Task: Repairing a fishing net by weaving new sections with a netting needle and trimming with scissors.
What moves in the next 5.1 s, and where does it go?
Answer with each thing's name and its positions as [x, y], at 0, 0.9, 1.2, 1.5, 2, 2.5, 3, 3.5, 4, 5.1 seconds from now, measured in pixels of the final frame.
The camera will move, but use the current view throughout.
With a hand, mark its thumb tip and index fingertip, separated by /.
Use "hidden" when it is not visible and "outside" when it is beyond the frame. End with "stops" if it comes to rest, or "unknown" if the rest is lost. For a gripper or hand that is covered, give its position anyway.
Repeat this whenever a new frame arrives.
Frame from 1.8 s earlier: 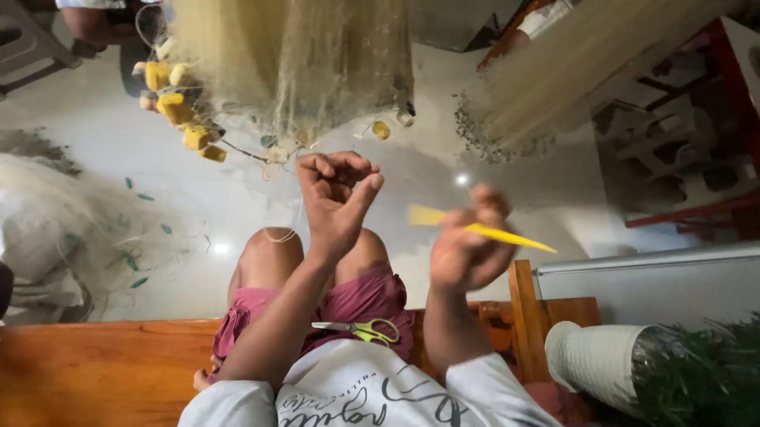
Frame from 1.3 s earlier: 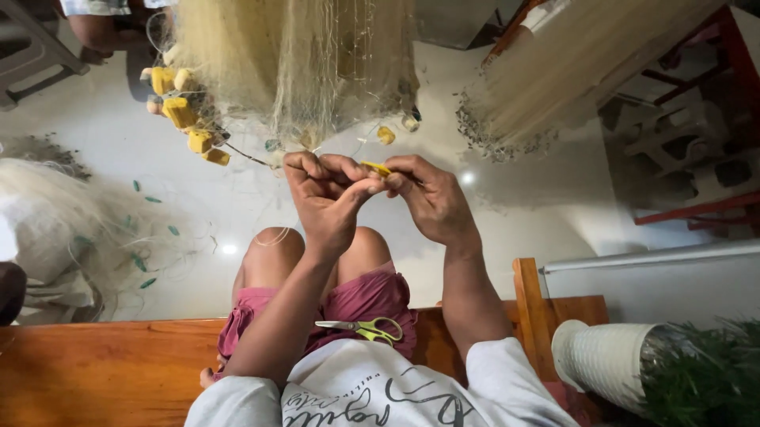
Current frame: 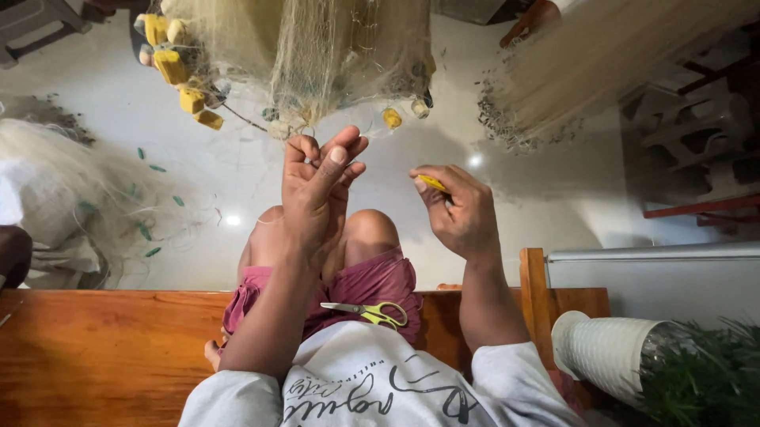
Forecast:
yellow netting needle: [432, 183] [425, 222] [423, 232] [415, 240] [416, 244] [451, 226] [407, 162] [350, 133] [600, 172] [400, 181]
fishing net with yellow floats: [303, 62] [301, 75] [305, 79] [309, 82] [313, 80] [311, 69] [303, 64] [292, 48] [306, 56] [309, 49]
left hand: [340, 152]/[317, 156] [340, 167]/[314, 165] [336, 173]/[314, 171] [341, 182]/[320, 177] [344, 182]/[319, 176] [318, 185]/[285, 175] [310, 145]/[288, 157] [320, 142]/[294, 142] [328, 130]/[300, 128] [305, 136]/[317, 145]
right hand: [420, 182]/[411, 175] [400, 215]/[388, 214] [398, 224]/[387, 224] [391, 235]/[381, 234] [391, 239]/[381, 240] [418, 214]/[406, 212] [408, 172]/[400, 157] [356, 148]/[362, 110] [623, 191]/[627, 160] [409, 179]/[392, 168]

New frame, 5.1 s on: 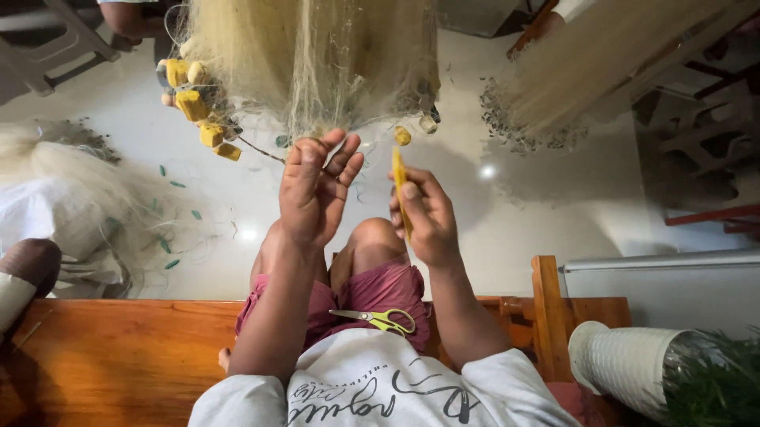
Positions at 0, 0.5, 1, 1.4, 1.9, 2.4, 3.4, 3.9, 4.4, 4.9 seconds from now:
yellow netting needle: [401, 190] [360, 115] [491, 208] [404, 200] [393, 170] [479, 186] [376, 292] [370, 300] [375, 307] [412, 169]
fishing net with yellow floats: [312, 69] [308, 62] [320, 67] [332, 71] [319, 70] [310, 72] [297, 105] [299, 105] [297, 97] [286, 79]
left hand: [310, 149]/[321, 158] [318, 153]/[318, 154] [364, 149]/[348, 149] [353, 156]/[334, 157] [336, 152]/[321, 154] [318, 152]/[302, 155] [311, 182]/[313, 178] [315, 189]/[312, 188] [325, 193]/[304, 191] [266, 141]/[263, 155]
right hand: [409, 188]/[394, 178] [375, 132]/[386, 99] [491, 218]/[498, 209] [404, 214]/[413, 183] [400, 183]/[387, 153] [459, 183]/[456, 172] [361, 286]/[352, 281] [358, 293]/[345, 290] [361, 302]/[349, 302] [441, 170]/[404, 136]

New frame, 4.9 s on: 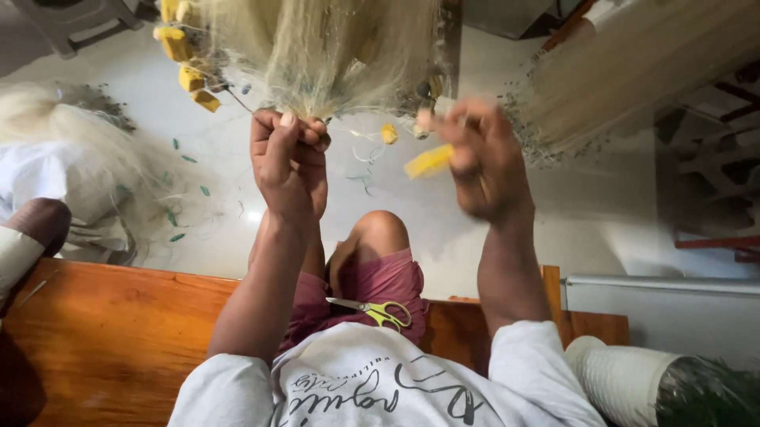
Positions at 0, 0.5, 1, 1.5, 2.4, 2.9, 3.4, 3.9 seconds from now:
yellow netting needle: [433, 159] [363, 108] [615, 185] [490, 231] [405, 147] [374, 97] [611, 204] [425, 144]
fishing net with yellow floats: [315, 57] [325, 43] [339, 50] [347, 61] [326, 54] [330, 46] [337, 48] [345, 57]
left hand: [289, 118]/[284, 132] [325, 113]/[315, 125] [350, 110]/[344, 115] [364, 117]/[330, 118] [293, 132]/[300, 128] [313, 134]/[327, 133] [375, 141]/[352, 129] [414, 156]/[367, 130]
right hand: [464, 162]/[428, 126] [377, 119]/[384, 81] [634, 203]/[628, 171] [481, 241]/[480, 228] [419, 157]/[413, 147] [395, 109]/[391, 95] [606, 215]/[591, 196] [438, 156]/[431, 146]

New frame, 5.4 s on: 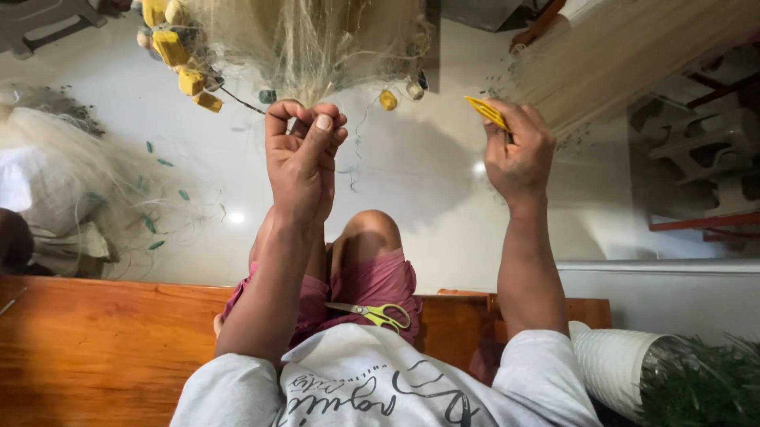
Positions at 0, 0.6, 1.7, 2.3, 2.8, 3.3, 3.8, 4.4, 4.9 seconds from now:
yellow netting needle: [489, 114] [443, 195] [470, 234] [387, 92] [338, 88] [433, 213] [384, 213] [354, 213] [449, 147]
fishing net with yellow floats: [302, 50] [309, 70] [306, 80] [280, 39] [293, 20] [328, 45] [360, 76] [350, 81] [335, 66]
left hand: [324, 119]/[302, 115] [326, 133]/[308, 128] [304, 167]/[274, 159] [290, 104]/[274, 115] [325, 91]/[301, 92] [358, 105]/[336, 108] [373, 165]/[347, 147] [346, 154]/[315, 146] [315, 123]/[284, 125]
right hand: [487, 113]/[481, 105] [435, 197]/[425, 190] [467, 232]/[432, 236] [406, 81]/[399, 59] [341, 112]/[353, 50] [572, 137]/[561, 128] [376, 187]/[359, 177] [360, 222]/[358, 216] [478, 184]/[493, 179]

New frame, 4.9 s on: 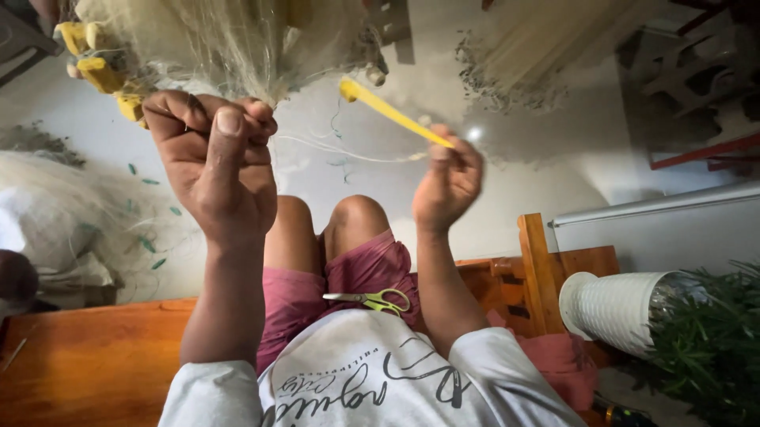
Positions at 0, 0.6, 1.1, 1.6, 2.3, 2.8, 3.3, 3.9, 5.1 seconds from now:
yellow netting needle: [401, 117] [479, 116] [415, 273] [393, 301] hidden hidden [618, 182] [458, 191] [596, 144]
fishing net with yellow floats: [237, 50] [233, 45] [228, 44] [208, 49] [194, 48] [203, 53] [224, 55] [236, 55] [219, 43]
left hand: [228, 115]/[198, 124] [229, 114]/[202, 126] [225, 115]/[206, 122] [201, 113]/[183, 120] [177, 96]/[160, 101] [173, 97]/[157, 101] [213, 97]/[164, 109] [237, 103]/[201, 116] [233, 87]/[237, 77]
right hand: [438, 151]/[453, 143] [491, 169]/[497, 179] [465, 200]/[455, 214] [394, 302]/[384, 278] unknown

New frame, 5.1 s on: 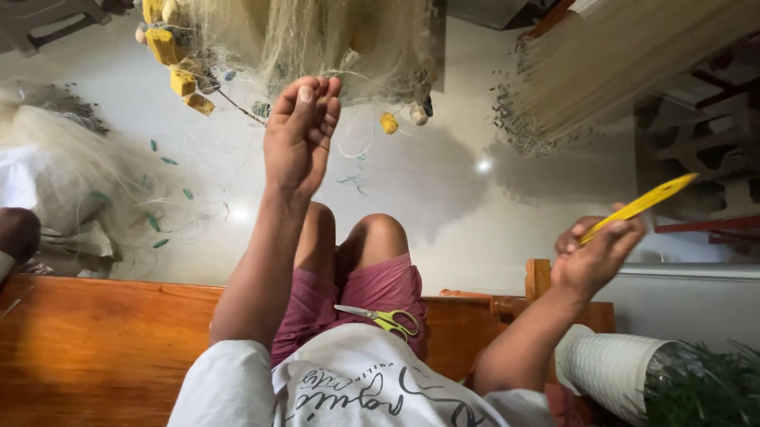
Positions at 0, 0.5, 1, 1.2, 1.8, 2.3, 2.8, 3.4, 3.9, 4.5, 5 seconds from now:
yellow netting needle: [635, 206] [483, 167] [398, 121] [402, 128] [699, 293] [424, 146] [557, 168] [591, 247] [492, 264] [450, 283] [482, 303]
fishing net with yellow floats: [306, 52] [317, 57] [325, 62] [325, 68] [317, 63] [325, 65] [336, 66] [346, 78] [334, 87] [313, 93] [300, 84]
left hand: [309, 94]/[314, 85] [296, 134]/[300, 132] [329, 161]/[336, 156] [363, 162]/[365, 161] [392, 139]/[345, 125] [390, 174]/[357, 129] [374, 131]/[360, 132] [363, 138]/[346, 138] [357, 144]/[347, 139] [348, 155]/[332, 151] [358, 154]/[313, 146]
right hand: [626, 223]/[613, 212] [491, 186]/[488, 178] [415, 129]/[411, 111] [398, 145]/[430, 92] [648, 304]/[648, 281] [440, 161]/[434, 149] [528, 169]/[508, 159] [572, 233]/[574, 227] [480, 260]/[478, 278] [434, 286]/[438, 296] [462, 304]/[483, 322]

